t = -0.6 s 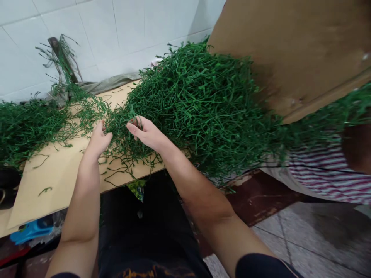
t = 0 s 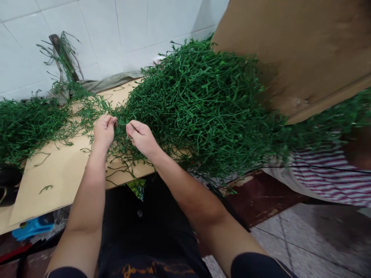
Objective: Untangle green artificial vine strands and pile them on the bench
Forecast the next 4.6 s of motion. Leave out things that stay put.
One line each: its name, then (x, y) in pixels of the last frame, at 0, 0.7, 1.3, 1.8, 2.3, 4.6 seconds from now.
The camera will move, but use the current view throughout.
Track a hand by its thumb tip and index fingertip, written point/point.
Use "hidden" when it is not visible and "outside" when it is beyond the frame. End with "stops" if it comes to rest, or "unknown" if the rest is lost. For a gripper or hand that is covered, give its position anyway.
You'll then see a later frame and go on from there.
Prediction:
green artificial vine strand: (122, 125) (123, 121) (122, 125) (136, 115) (130, 115) hidden
left hand: (116, 118)/(116, 126) (109, 116)/(107, 119) (113, 124)/(115, 128) (105, 121)/(100, 115) (111, 113)/(112, 122) unknown
right hand: (124, 121)/(131, 134) (138, 112)/(136, 125) (120, 124)/(124, 126) (137, 93)/(138, 106) (143, 92)/(143, 105) (175, 116)/(174, 124)

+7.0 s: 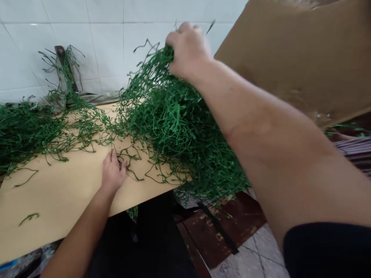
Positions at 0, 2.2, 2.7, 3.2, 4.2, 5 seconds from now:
large tangled heap of green vines: (183, 124) (182, 131) (194, 125) stops
small bunch of green vine strands: hidden hidden (80, 106) (72, 95) (139, 174) (142, 176)
left hand: (124, 160)/(115, 150) (123, 152)/(123, 144) (122, 152)/(122, 144) (109, 155)/(106, 149) (135, 168)/(138, 173) (138, 175)/(134, 183)
right hand: (167, 62)/(172, 54) (148, 81)/(164, 82) (90, 113)/(94, 114) (74, 74)/(89, 86) (143, 167)/(145, 163) (126, 157)/(130, 166)

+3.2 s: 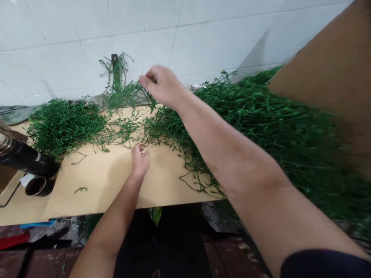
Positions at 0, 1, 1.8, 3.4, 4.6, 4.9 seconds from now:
small bunch of green vine strands: (132, 94) (177, 174) (181, 177) (177, 158) (170, 155) (174, 151)
left hand: (146, 151)/(143, 145) (175, 168)/(176, 173) (177, 175)/(171, 182) (175, 157)/(172, 169) (156, 132)/(156, 139) (161, 142)/(159, 151)
right hand: (139, 77)/(148, 87) (184, 168)/(186, 166) (166, 156)/(170, 165) (164, 130)/(169, 139) (174, 157)/(173, 170) (181, 149)/(179, 157)

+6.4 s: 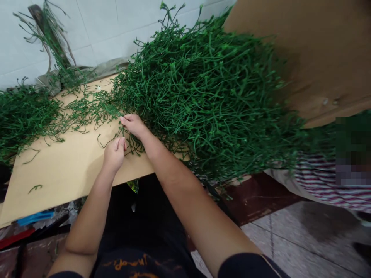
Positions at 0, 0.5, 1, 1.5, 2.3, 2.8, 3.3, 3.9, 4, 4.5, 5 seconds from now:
small bunch of green vine strands: (123, 130) (127, 123) (127, 125) (128, 128) (134, 128) (134, 129) (130, 128) (141, 151) (136, 145) (120, 115) (111, 113)
left hand: (123, 138)/(123, 149) (121, 140)/(120, 153) (121, 126)/(122, 132) (123, 135)/(121, 134) (125, 136)/(124, 147) (135, 134)/(132, 143) (135, 135)/(130, 135) (136, 146)/(133, 157) (133, 145)/(130, 155) (120, 121)/(119, 132) (110, 108)/(105, 109)
right hand: (119, 118)/(124, 126) (127, 110)/(130, 119) (125, 111)/(127, 121) (130, 102)/(131, 115) (134, 102)/(134, 113) (133, 102)/(134, 114) (133, 100)/(132, 110) (139, 104)/(139, 109) (139, 104)/(140, 108) (128, 105)/(132, 117) (119, 124)/(123, 127)

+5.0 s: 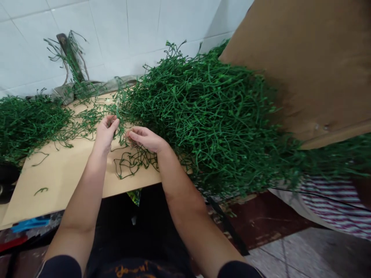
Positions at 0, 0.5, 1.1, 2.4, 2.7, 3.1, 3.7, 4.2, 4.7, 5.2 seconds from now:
small bunch of green vine strands: (121, 124) (118, 127) (121, 136) (122, 142) (126, 138) (120, 136) (121, 123) (122, 136) (117, 141) (125, 132)
left hand: (120, 119)/(115, 119) (122, 131)/(119, 139) (121, 142)/(120, 147) (115, 142)/(115, 149) (125, 145)/(120, 157) (114, 147)/(112, 162) (114, 145)/(110, 138) (115, 135)/(115, 148) (101, 160)/(102, 172) (125, 133)/(129, 138)
right hand: (128, 134)/(131, 137) (123, 135)/(130, 140) (124, 135)/(124, 135) (126, 137)/(130, 139) (128, 127)/(133, 126) (120, 122)/(122, 123) (121, 109)/(126, 113) (122, 123)/(126, 123) (135, 97)/(137, 103) (109, 111)/(118, 125)

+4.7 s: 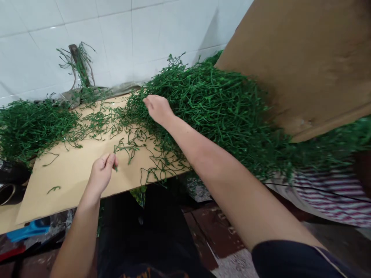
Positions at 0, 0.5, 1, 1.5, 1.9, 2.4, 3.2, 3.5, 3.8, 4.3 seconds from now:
small bunch of green vine strands: (129, 139) (136, 130) (136, 134) (136, 140) (137, 138) (125, 141) (128, 146) (131, 148) (133, 145) (139, 136)
left hand: (117, 156)/(118, 168) (136, 132)/(139, 137) (136, 138)/(137, 150) (126, 133)/(129, 143) (140, 147)/(136, 160) (126, 155)/(122, 169) (113, 147)/(117, 150) (116, 144)/(120, 150) (130, 158)/(132, 166) (135, 140)/(127, 130)
right hand: (144, 99)/(144, 105) (124, 111)/(131, 124) (130, 109)/(131, 119) (130, 136)/(137, 132) (144, 127)/(142, 127) (118, 128)/(120, 127) (140, 160)/(131, 149) (129, 135)/(132, 141) (131, 125)/(135, 133) (134, 116)/(140, 126)

